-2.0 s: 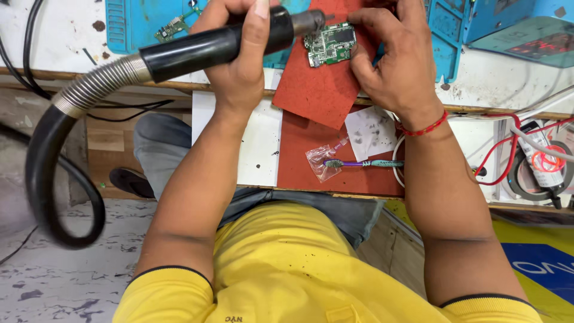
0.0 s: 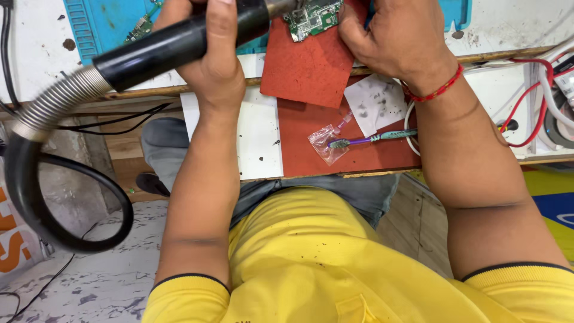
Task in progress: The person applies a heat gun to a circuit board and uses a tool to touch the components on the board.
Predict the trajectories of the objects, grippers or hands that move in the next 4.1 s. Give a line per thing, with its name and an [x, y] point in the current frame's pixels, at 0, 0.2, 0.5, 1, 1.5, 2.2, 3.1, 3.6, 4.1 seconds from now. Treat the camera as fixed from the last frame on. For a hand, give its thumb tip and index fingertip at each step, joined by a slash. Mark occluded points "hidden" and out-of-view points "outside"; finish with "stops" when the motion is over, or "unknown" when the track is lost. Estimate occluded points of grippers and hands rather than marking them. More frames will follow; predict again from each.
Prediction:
black hot air gun with hose: [179, 43] [179, 43] [186, 49] [180, 57] [174, 50] [178, 51] [196, 51] [184, 50] [170, 50]
green phone circuit board with black chip: hidden [313, 12] [312, 12] [306, 21] [303, 27] [303, 30] [307, 26] [310, 24] [304, 20]
left hand: [227, 2]/[230, 12] [226, 0]/[233, 9] outside/[233, 6] [221, 1]/[226, 9] [226, 7]/[231, 15] [228, 6]/[231, 11] [240, 16]/[243, 31] unknown

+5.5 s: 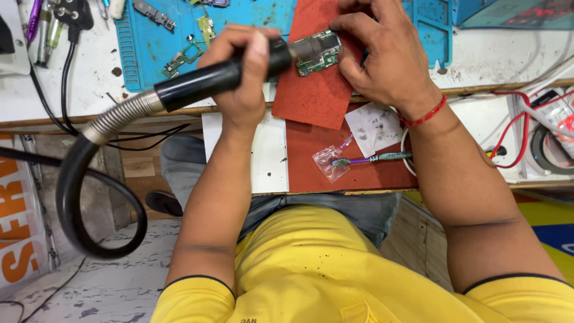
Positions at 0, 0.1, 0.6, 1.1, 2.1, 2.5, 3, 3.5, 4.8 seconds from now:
black hot air gun with hose: [222, 77] [208, 71] [214, 74] [220, 79] [223, 78] [206, 72] [212, 74] [205, 71] [208, 76]
left hand: [256, 40]/[261, 43] [245, 30]/[250, 33] [250, 38]/[255, 44] [251, 40]/[254, 47] [251, 37]/[256, 41] [241, 32]/[247, 37] [245, 36]/[248, 40] [238, 35]/[246, 42] [243, 41]/[248, 46]

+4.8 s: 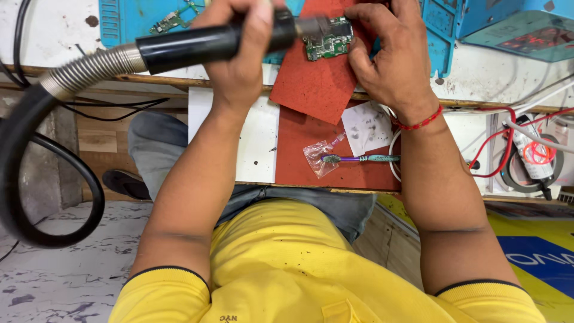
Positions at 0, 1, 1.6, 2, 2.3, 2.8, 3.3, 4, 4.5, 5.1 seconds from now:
black hot air gun with hose: [215, 43] [204, 33] [221, 45] [221, 43] [220, 43] [215, 38] [217, 42] [221, 45] stops
left hand: [264, 9]/[265, 17] [256, 1]/[260, 6] [270, 15]/[272, 17] [269, 9]/[272, 16] [270, 13]/[273, 20] [266, 5]/[270, 12] [265, 13]/[268, 20] stops

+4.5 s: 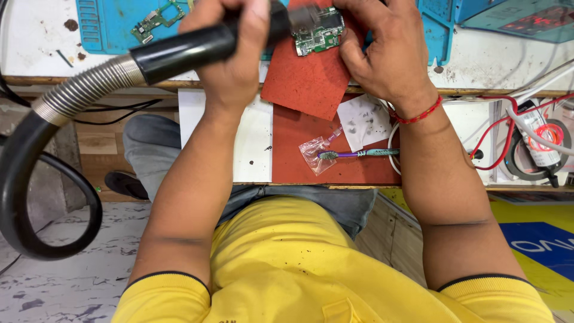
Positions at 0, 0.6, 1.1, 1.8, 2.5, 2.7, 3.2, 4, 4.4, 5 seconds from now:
black hot air gun with hose: [208, 46] [207, 50] [204, 47] [186, 43] [203, 49] [194, 48] [204, 55] [205, 51] [209, 57] [204, 58]
left hand: [259, 8]/[260, 14] [256, 10]/[258, 16] [255, 12]/[257, 17] outside/[241, 15] [255, 9]/[254, 12] [243, 1]/[243, 10] [252, 14]/[251, 18] [259, 9]/[256, 16] [264, 33]/[265, 28] [257, 21]/[258, 23]
right hand: [356, 33]/[341, 10] [353, 35]/[342, 10] [354, 31]/[345, 7] [340, 48]/[338, 9] [340, 50]/[335, 11] [342, 46]/[337, 9] [343, 44]/[340, 9] [352, 36]/[342, 10] stops

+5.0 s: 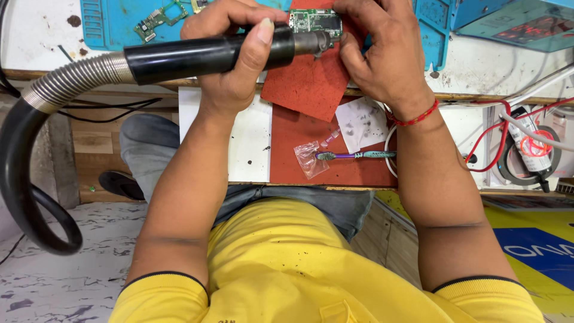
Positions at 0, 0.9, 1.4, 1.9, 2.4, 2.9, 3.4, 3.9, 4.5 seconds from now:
black hot air gun with hose: [208, 56] [214, 52] [212, 43] [215, 47] [217, 51] [212, 51] [215, 58] [209, 47] [214, 51]
left hand: [262, 20]/[262, 22] [266, 19]/[266, 21] [270, 15]/[262, 20] [269, 20]/[265, 21] [267, 9]/[262, 11] [258, 8]/[255, 7] [267, 20]/[264, 17] [263, 15]/[261, 13] [266, 14]/[264, 13]

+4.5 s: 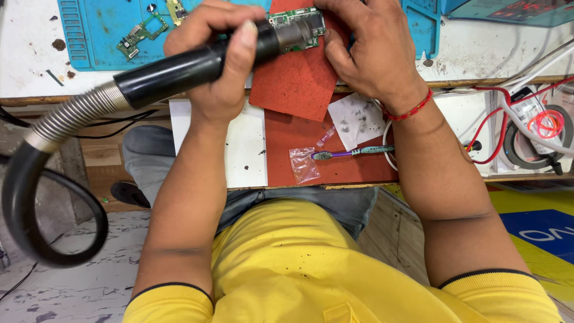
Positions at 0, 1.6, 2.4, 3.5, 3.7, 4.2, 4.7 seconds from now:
black hot air gun with hose: [197, 66] [184, 53] [190, 52] [200, 57] [203, 64] [194, 60] [195, 58]
green phone circuit board with black chip: [298, 30] [297, 16] [305, 26] [302, 26] [302, 30] [305, 33] [302, 28]
left hand: [244, 24]/[243, 21] [223, 7]/[224, 11] [238, 16]/[238, 15] [246, 21]/[244, 21] [244, 22]/[243, 23] [242, 18]/[241, 18] [245, 25]/[246, 17]

